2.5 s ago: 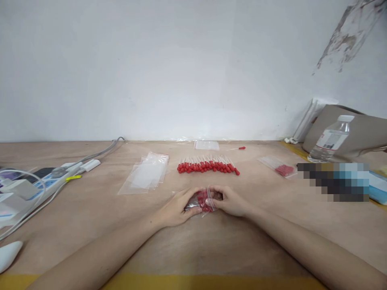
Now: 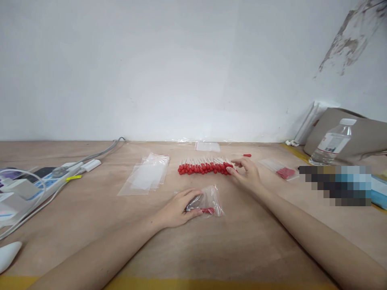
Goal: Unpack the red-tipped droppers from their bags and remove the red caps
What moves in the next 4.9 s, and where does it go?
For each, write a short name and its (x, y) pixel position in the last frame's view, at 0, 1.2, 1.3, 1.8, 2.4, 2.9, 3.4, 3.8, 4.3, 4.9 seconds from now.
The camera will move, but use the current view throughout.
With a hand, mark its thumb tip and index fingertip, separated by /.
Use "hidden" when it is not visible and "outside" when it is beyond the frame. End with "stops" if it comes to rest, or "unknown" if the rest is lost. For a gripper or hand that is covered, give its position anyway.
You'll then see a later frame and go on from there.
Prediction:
clear zip bag: (205, 202) (207, 201) (209, 202) (204, 203) (195, 203) (149, 171) (147, 173) stops
clear zip bag: (280, 169) (280, 169) (280, 169) (280, 169) (272, 166) (243, 157) (198, 214) (206, 209) stops
red-tipped dropper: (243, 155) (243, 155) (243, 155) (243, 155) (243, 155) (243, 155) (243, 155) (238, 153) (246, 161) (239, 169)
red-tipped dropper: (204, 210) (248, 155) (246, 154) (235, 170) hidden hidden hidden hidden hidden hidden
bunch of red-tipped droppers: (284, 172) (284, 172) (284, 172) (284, 172) (264, 167) (251, 164) (204, 208) stops
left hand: (202, 211)/(205, 193) (199, 210)/(212, 197) (200, 212)/(214, 198) (200, 207)/(209, 199) (188, 191)/(182, 193) (141, 165)/(138, 163) (198, 199)/(205, 194) (203, 217)/(210, 199) stops
right hand: (228, 172)/(230, 165) (254, 157)/(255, 157) (253, 158)/(255, 157) (247, 165)/(245, 166) (278, 170)/(278, 171) (251, 164)/(251, 163) (213, 202)/(211, 198) (241, 157)/(237, 151) (243, 159)/(244, 162) (240, 162)/(241, 166)

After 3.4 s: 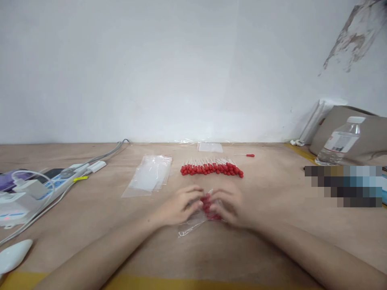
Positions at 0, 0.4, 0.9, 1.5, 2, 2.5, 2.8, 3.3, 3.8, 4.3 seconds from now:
clear zip bag: (200, 213) (209, 207) (209, 207) (208, 211) (207, 210) (206, 208) (208, 209) (207, 209) (206, 210) (209, 206)
red-tipped dropper: (246, 155) (241, 153) (250, 161) (242, 169) hidden hidden hidden hidden hidden hidden
left hand: (201, 199)/(207, 194) (206, 217)/(213, 199) (206, 217)/(213, 199) (206, 217)/(213, 200) (206, 216)/(212, 195) (204, 209)/(213, 194) (215, 198)/(224, 197) (215, 195)/(218, 199) (216, 200)/(215, 205) (207, 205)/(215, 193)
right hand: (216, 202)/(214, 198) (244, 157)/(240, 152) (247, 159)/(248, 162) (243, 162)/(244, 166) (219, 201)/(224, 207) (219, 203)/(222, 208) (220, 201)/(222, 207) (224, 204)/(221, 205) (223, 203)/(223, 207) (224, 200)/(217, 200)

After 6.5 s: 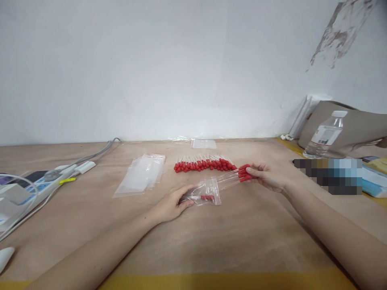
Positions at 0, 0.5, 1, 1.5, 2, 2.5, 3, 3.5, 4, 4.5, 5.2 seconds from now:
clear zip bag: (201, 193) (202, 192) (193, 191) (193, 191) (198, 191) (197, 191) (195, 192) (194, 194) (199, 191) (192, 191) (192, 195)
bunch of red-tipped droppers: (239, 175) (249, 161) (236, 167) (233, 165) hidden hidden hidden hidden hidden hidden hidden
red-tipped dropper: hidden (252, 205) (249, 228) (234, 216) (245, 156) (237, 163) hidden hidden hidden hidden hidden
red-tipped dropper: (201, 197) (202, 197) (202, 192) (202, 192) (201, 193) (201, 193) (202, 196) (214, 185) (237, 158) (229, 140) (229, 140)
red dropper cap: (207, 197) (207, 197) (206, 191) (206, 191) (205, 191) (205, 193) (206, 195) (218, 184) (239, 159) (231, 140) (231, 140)
left hand: (193, 201)/(198, 186) (192, 201)/(198, 185) (236, 236)/(246, 224) (212, 205)/(218, 204) (189, 194)/(193, 181) (191, 201)/(195, 191) (192, 202)/(197, 191) (189, 203)/(194, 190) (197, 205)/(205, 192) (198, 218)/(207, 197) (185, 185)/(186, 182)
right hand: (245, 170)/(242, 169) (256, 162)/(252, 159) (238, 171)/(233, 164) (236, 177)/(232, 177) (247, 160)/(245, 156) (235, 165)/(232, 164) (211, 194)/(204, 195) (220, 183)/(219, 184) (239, 157)/(241, 158) (213, 191)/(206, 181) (211, 202)/(201, 193)

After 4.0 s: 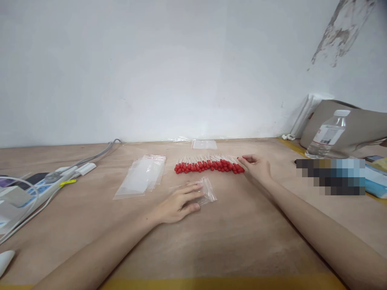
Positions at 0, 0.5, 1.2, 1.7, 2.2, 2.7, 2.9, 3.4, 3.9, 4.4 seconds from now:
clear zip bag: (200, 193) (193, 192) (193, 196) (164, 173) (150, 171) stops
red-tipped dropper: (238, 159) (230, 141) (230, 141) (230, 141) (230, 141) (230, 141) (230, 141) (223, 133) (202, 180) (203, 185)
red dropper cap: (241, 160) (232, 140) (232, 140) (232, 140) (232, 140) (232, 140) (232, 140) (217, 159) (197, 185) (200, 185)
left hand: (199, 206)/(206, 194) (200, 220)/(208, 198) (186, 186)/(186, 183) (159, 166)/(157, 165) (158, 173)/(157, 166) (181, 190)/(187, 182) (189, 201)/(196, 188) (187, 200)/(194, 187) (193, 187)/(195, 179) (201, 187)/(202, 186)
right hand: (241, 158)/(243, 158) (214, 193)/(207, 182) (212, 203)/(202, 195) (214, 198)/(206, 188) (214, 198)/(207, 193) (231, 153)/(227, 153) (232, 147)/(229, 150) (227, 140)/(226, 140) (212, 168)/(214, 173) (206, 188)/(203, 182)

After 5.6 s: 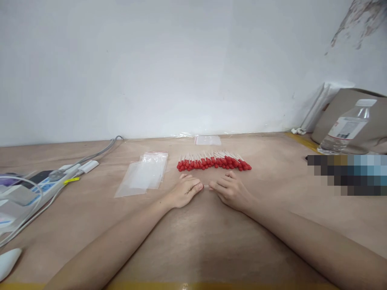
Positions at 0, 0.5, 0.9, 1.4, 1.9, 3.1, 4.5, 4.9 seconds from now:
red-tipped dropper: (206, 187) (207, 188) (214, 172) hidden hidden hidden hidden hidden
red dropper cap: (202, 187) (190, 182) (181, 178) (171, 174) hidden (169, 175) stops
red-tipped dropper: hidden hidden hidden hidden (180, 164) (204, 186) (215, 186) (217, 172)
red dropper cap: hidden hidden hidden hidden hidden (199, 186) hidden (164, 168)
left hand: (203, 185)/(200, 193) (203, 188)/(199, 195) (180, 173)/(184, 170) (177, 173)/(175, 173) (180, 162)/(176, 165) (194, 190)/(196, 188) (189, 187)/(189, 191) (167, 168)/(168, 164)
right hand: (214, 188)/(209, 187) (214, 190)/(212, 192) (222, 178)/(215, 172) (212, 183)/(212, 180) (210, 188)/(212, 178) (212, 189)/(208, 181) (222, 191)/(214, 188) (223, 176)/(219, 173)

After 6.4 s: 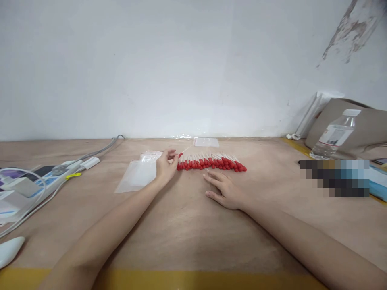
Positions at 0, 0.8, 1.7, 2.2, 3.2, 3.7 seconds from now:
red-tipped dropper: (184, 152) (201, 185) (215, 179) (215, 171) (210, 181) hidden
red dropper cap: (180, 155) (196, 185) (172, 169) (162, 163) (162, 168) (163, 171)
red-tipped dropper: hidden hidden hidden hidden (178, 164) (194, 181)
left hand: (178, 157)/(176, 152) (198, 190)/(202, 179) (186, 182)/(188, 184) (164, 165)/(166, 161) (178, 161)/(174, 166) (187, 182)/(186, 182)
right hand: (209, 193)/(204, 175) (208, 188)/(201, 182) (218, 184)/(210, 179) (221, 176)/(216, 174) (210, 187)/(209, 177) (210, 187)/(209, 167)

